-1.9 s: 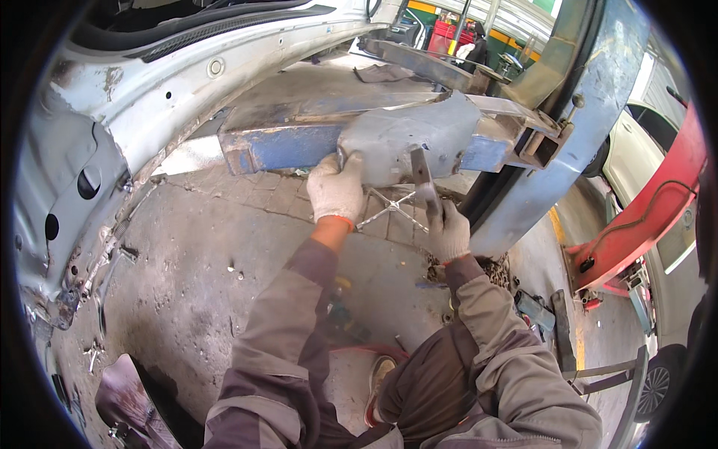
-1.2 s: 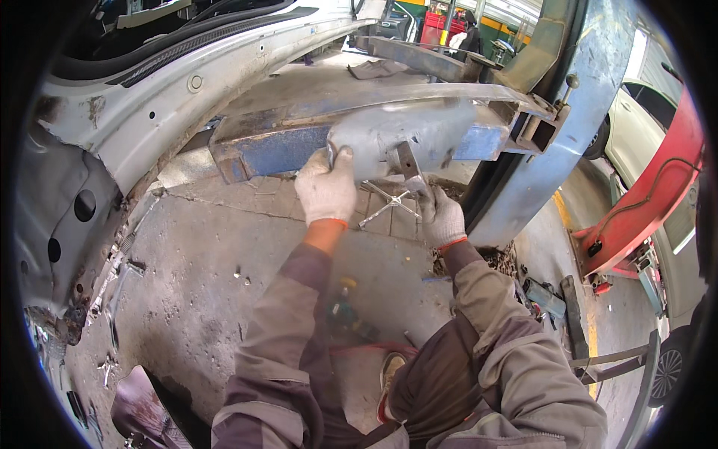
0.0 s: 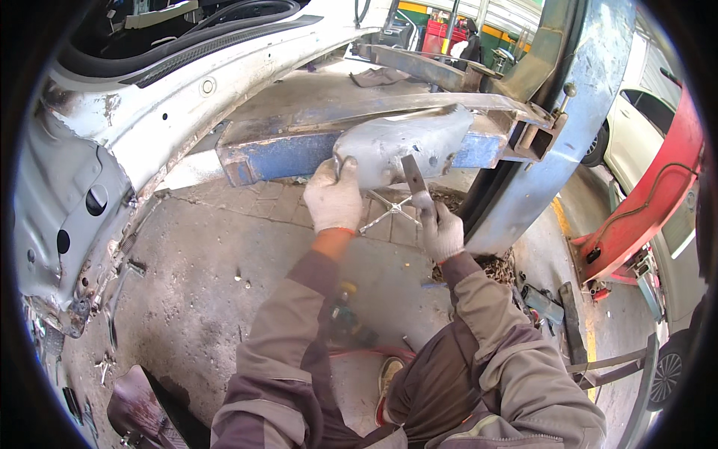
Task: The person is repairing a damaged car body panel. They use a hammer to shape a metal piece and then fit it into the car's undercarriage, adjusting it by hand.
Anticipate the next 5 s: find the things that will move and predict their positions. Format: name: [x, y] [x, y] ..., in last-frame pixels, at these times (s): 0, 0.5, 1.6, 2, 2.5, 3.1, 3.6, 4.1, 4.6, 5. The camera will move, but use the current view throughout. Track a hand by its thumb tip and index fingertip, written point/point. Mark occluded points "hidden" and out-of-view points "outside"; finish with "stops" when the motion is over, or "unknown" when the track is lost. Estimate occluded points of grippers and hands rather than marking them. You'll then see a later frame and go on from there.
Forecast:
gray sheet metal panel: [401, 146] [399, 150] [396, 145] [399, 148] [396, 146] [390, 142] [343, 109] [319, 235] [152, 443] [130, 447]
steel hammer: [420, 191] [414, 183] [416, 187] [410, 189] [407, 187] [407, 185] [422, 247] [349, 334] [339, 389] [342, 390]
left hand: [349, 161]/[346, 161] [345, 158]/[341, 156] [344, 162]/[342, 164] [343, 161]/[340, 161] [341, 158]/[337, 161] [338, 159]/[341, 162] [291, 154]/[299, 156] [246, 292]/[268, 295] [215, 423]/[236, 431] [182, 439]/[215, 446]
right hand: [420, 210]/[425, 209] [418, 205]/[422, 206] [417, 205]/[422, 205] [418, 210]/[422, 206] [418, 210]/[426, 210] [416, 210]/[424, 209] [413, 252]/[422, 244] [367, 322]/[362, 309] [343, 370]/[340, 362] [338, 396]/[329, 385]

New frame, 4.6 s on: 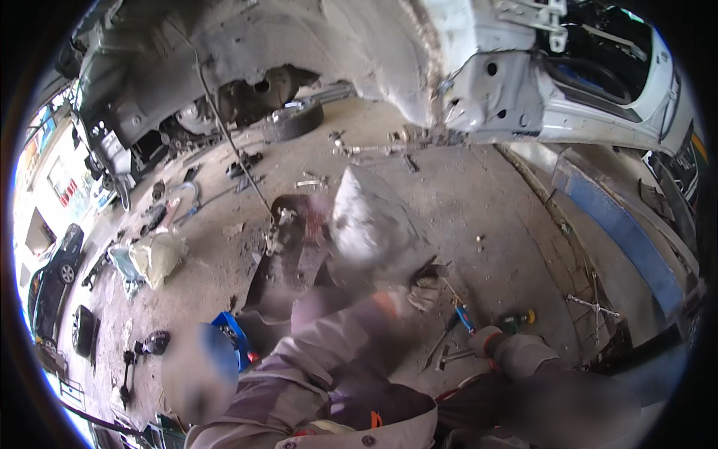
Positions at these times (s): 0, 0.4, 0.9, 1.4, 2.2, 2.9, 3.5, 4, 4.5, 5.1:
gray sheet metal panel: [372, 222] [361, 204] [354, 229] [360, 236] [370, 236] [377, 234] [408, 241] [438, 237] [501, 118] [495, 100]
left hand: [429, 262]/[438, 277] [410, 241]/[428, 264] [416, 251]/[428, 275] [417, 255]/[426, 264] [419, 252]/[430, 266] [425, 252]/[438, 267] [431, 249]/[448, 265] [398, 214]/[426, 223] [437, 142]/[437, 140] [433, 118]/[424, 116]
right hand: [475, 349]/[477, 345] [456, 354]/[458, 345] [446, 304]/[450, 293] [448, 304]/[453, 293] [449, 301]/[454, 293] [451, 292]/[455, 286] [453, 278]/[446, 265] [496, 244]/[491, 235] [551, 156]/[552, 150] [537, 132]/[528, 142]

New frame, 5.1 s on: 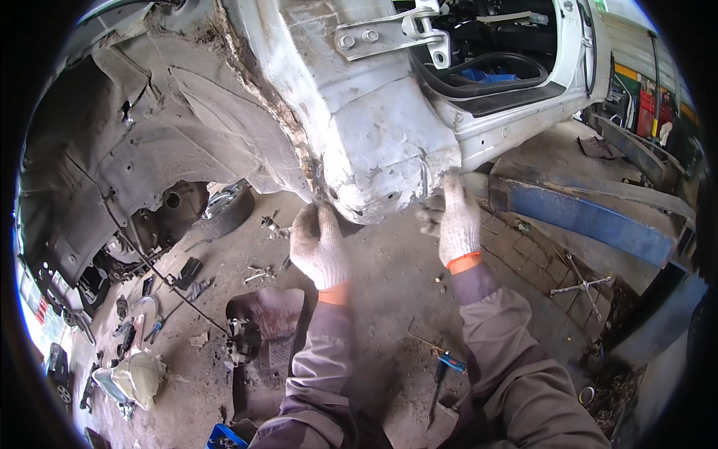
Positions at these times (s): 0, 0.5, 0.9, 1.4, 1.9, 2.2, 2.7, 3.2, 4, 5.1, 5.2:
gray sheet metal panel: [388, 154] [392, 157] [391, 155] [382, 156] [360, 165] [367, 161] [382, 147] [377, 147] [368, 147] [386, 148] [386, 149]
left hand: [324, 205]/[317, 204] [330, 212]/[318, 208] [328, 209]/[306, 202] [337, 218]/[319, 196] [337, 216]/[322, 193] [340, 216]/[327, 202] [341, 218]/[331, 204] [343, 219]/[334, 213] [337, 219]/[325, 209] [343, 221]/[332, 217] [344, 221]/[333, 218]
right hand: [448, 171]/[443, 182] [426, 186]/[421, 193] [419, 185]/[419, 192] [411, 179]/[410, 192] [412, 177]/[406, 197] [414, 177]/[408, 184] [415, 176]/[415, 191] [416, 174]/[413, 189] [426, 176]/[407, 199] [438, 177]/[441, 181] [439, 177]/[443, 181]

